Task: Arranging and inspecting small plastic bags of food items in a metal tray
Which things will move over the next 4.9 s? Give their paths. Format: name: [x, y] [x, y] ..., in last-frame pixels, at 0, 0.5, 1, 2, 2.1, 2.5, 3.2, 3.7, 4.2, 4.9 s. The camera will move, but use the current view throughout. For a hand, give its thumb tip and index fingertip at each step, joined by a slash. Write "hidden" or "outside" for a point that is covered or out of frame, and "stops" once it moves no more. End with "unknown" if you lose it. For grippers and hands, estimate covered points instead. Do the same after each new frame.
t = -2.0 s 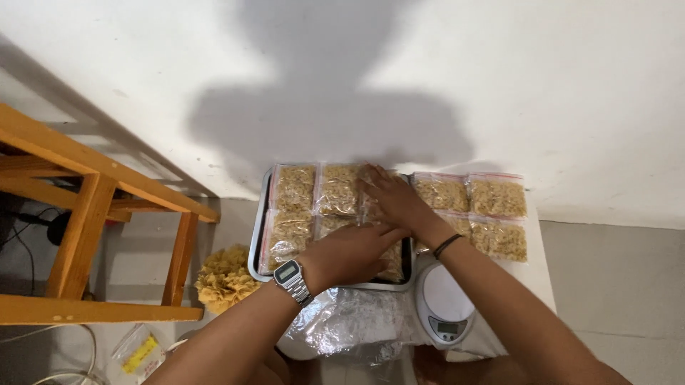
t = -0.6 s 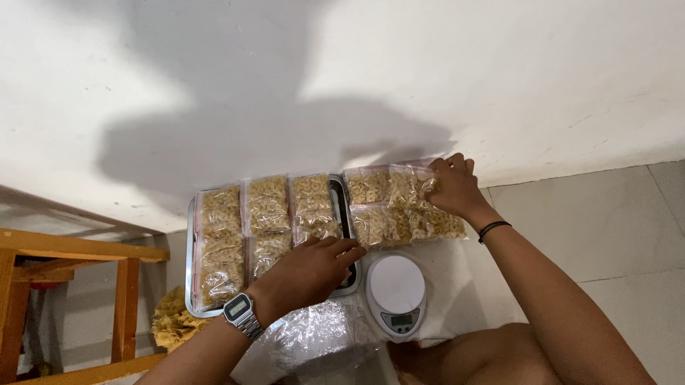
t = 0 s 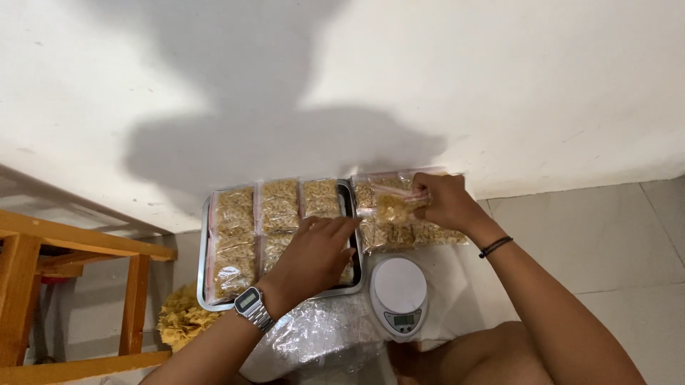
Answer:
zip bag of dry noodles: [402, 203] [338, 238] [305, 234] [325, 237] [326, 236] [325, 238] [324, 241] [325, 223] [335, 243] [338, 249]
left hand: [350, 255]/[359, 225] [350, 250]/[335, 215] [300, 237]/[292, 214] [315, 245]/[320, 233] [318, 247]/[321, 233] [325, 253]/[319, 233] [330, 257]/[325, 241] [342, 252]/[338, 247] [321, 258]/[297, 206] [324, 281]/[311, 214]
right hand: [418, 216]/[418, 197] [359, 259]/[365, 228] [329, 242]/[338, 198] [361, 218]/[367, 226] [362, 220]/[369, 234] [354, 223]/[365, 247] [347, 240]/[368, 255] [356, 229]/[358, 202] [357, 227]/[355, 213] [362, 248]/[375, 211]

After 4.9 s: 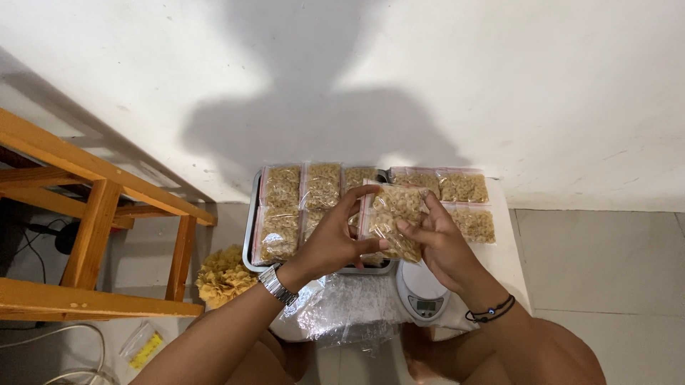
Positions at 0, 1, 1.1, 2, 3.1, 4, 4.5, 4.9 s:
zip bag of dry noodles: [396, 220] [363, 232] [349, 231] [352, 230] [366, 239] stops
zip bag of dry noodles: hidden [417, 218] [417, 218] [417, 218] [417, 218] [417, 218] [416, 222] [396, 222]
left hand: [383, 245]/[374, 188] [296, 221]/[307, 204] [294, 233]/[305, 215] [295, 228]/[288, 243] [349, 243]/[364, 223] [378, 247]/[393, 239] [378, 233]/[393, 220] [398, 234]/[398, 187]
right hand: [408, 227]/[420, 197] [371, 222]/[372, 208] [350, 218]/[351, 210] [325, 220]/[322, 208] [389, 228]/[377, 216] [437, 228]/[422, 198] [433, 229]/[419, 205] [415, 235]/[406, 210]

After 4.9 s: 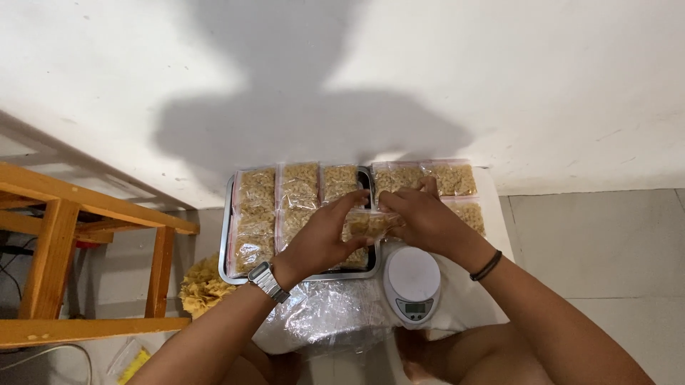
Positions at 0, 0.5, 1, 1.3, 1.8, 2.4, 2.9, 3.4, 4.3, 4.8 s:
zip bag of dry noodles: [371, 226] [359, 201] [365, 200] [359, 194] [378, 214] [381, 221] [380, 217] [374, 225] [374, 228] [397, 202]
left hand: [370, 242]/[368, 189] [354, 215]/[343, 193] [358, 219]/[348, 195] [354, 212]/[348, 187] [348, 210]/[347, 184] [373, 235]/[366, 182] [372, 233]/[345, 168] [369, 224]/[370, 205] [379, 240]/[366, 209] [348, 271]/[352, 258]
right hand: [395, 237]/[384, 210] [376, 214]/[388, 174] [387, 207]/[405, 197] [378, 202]/[388, 187] [384, 201]/[389, 190] [383, 193]/[381, 178] [384, 217]/[387, 206] [373, 217]/[393, 221] [376, 210]/[382, 223] [398, 185]/[402, 196]

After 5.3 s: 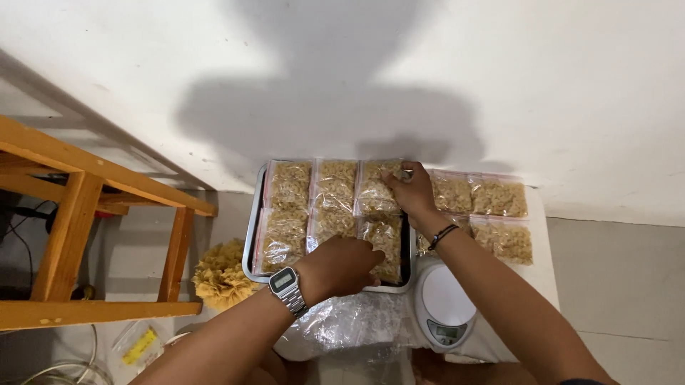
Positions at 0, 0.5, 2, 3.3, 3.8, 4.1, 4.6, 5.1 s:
zip bag of dry noodles: [502, 241] [502, 241] [502, 241] [502, 241] [495, 242] [482, 241] [455, 240] [441, 261]
left hand: [373, 284]/[374, 266] [372, 284]/[378, 267] [394, 282]/[414, 254] [378, 288]/[392, 280] [376, 289]/[392, 285] [381, 295]/[393, 285] [410, 279]/[413, 256] [449, 279]/[440, 243]
right hand: [386, 170]/[401, 166] [387, 178]/[403, 172] [415, 218]/[404, 205] [503, 265]/[503, 220] [495, 268]/[494, 225] [487, 266]/[480, 227] [474, 267]/[461, 227] [441, 295]/[441, 238]

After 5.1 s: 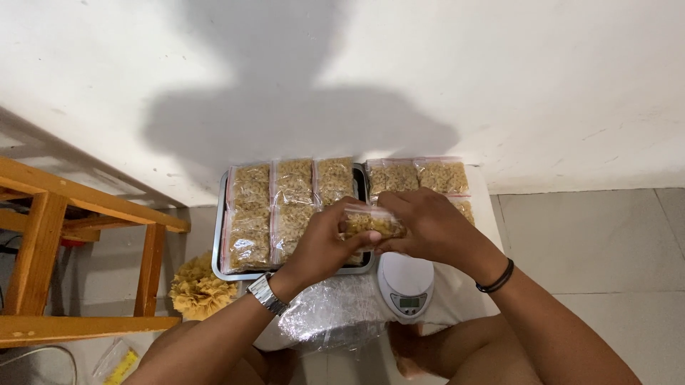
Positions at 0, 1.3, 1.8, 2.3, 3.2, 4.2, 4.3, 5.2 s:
zip bag of dry noodles: [374, 225] [372, 229] [379, 233] [382, 236] [381, 223] [385, 211] [386, 214] [340, 231]
left hand: [377, 236]/[370, 209] [374, 249]/[371, 200] [392, 234]/[382, 230] [390, 222]/[384, 217] [378, 217]/[365, 202] [342, 208]/[333, 197] [325, 218]/[322, 218] [309, 272]/[295, 258]
right hand: [380, 256]/[375, 207] [385, 239]/[398, 233] [387, 208]/[382, 207] [385, 216]/[388, 209] [383, 210]/[383, 195] [389, 202]/[402, 208] [390, 206]/[401, 212] [341, 226]/[344, 203]

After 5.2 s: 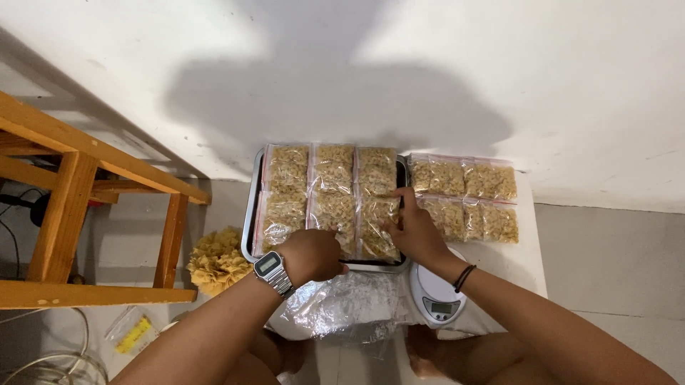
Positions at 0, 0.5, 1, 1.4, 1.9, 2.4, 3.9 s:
left hand: [349, 270]/[332, 252] [345, 265]/[335, 245] [353, 267]/[336, 226] [347, 267]/[330, 248] [357, 264]/[353, 251] [371, 255]/[368, 247] [364, 247]/[370, 246]
right hand: [385, 224]/[391, 199] [386, 253]/[375, 214] [382, 248]/[367, 215] [378, 259]/[367, 222] [378, 256]/[370, 221] [461, 208]/[442, 177] [442, 204]/[440, 181]

